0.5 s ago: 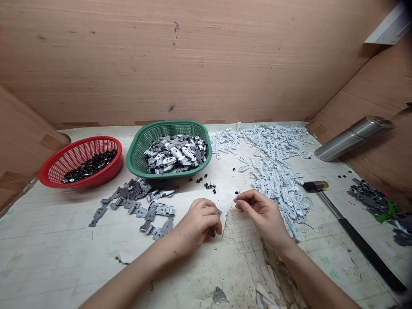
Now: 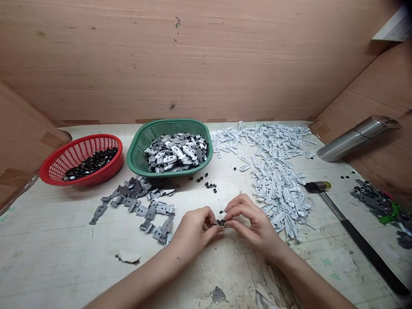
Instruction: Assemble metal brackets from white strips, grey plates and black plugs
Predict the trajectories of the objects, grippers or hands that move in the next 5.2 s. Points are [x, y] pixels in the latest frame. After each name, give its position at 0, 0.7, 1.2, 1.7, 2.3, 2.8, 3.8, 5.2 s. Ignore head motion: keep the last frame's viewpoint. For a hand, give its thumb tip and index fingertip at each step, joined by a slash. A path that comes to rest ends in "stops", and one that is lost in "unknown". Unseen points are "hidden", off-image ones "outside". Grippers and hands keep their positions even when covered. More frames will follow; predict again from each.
grey metal plate: [219, 225] [219, 223] [220, 223] [226, 218] [223, 216] stops
small black plug: [221, 222] [219, 218] [219, 217] [216, 219] [214, 214] stops
small black plug: hidden hidden hidden hidden hidden [236, 200] [229, 210] [230, 210]
left hand: [221, 227]/[215, 228] [221, 216]/[216, 224] [223, 220]/[218, 227] [217, 218]/[213, 223] [215, 218]/[212, 220] [215, 216]/[212, 219] stops
right hand: [231, 218]/[227, 220] [227, 223]/[221, 223] [227, 222]/[224, 225] [231, 204]/[226, 204] [223, 186]/[219, 187] [238, 207]/[238, 211] [243, 167]/[240, 169] [231, 208]/[232, 208]

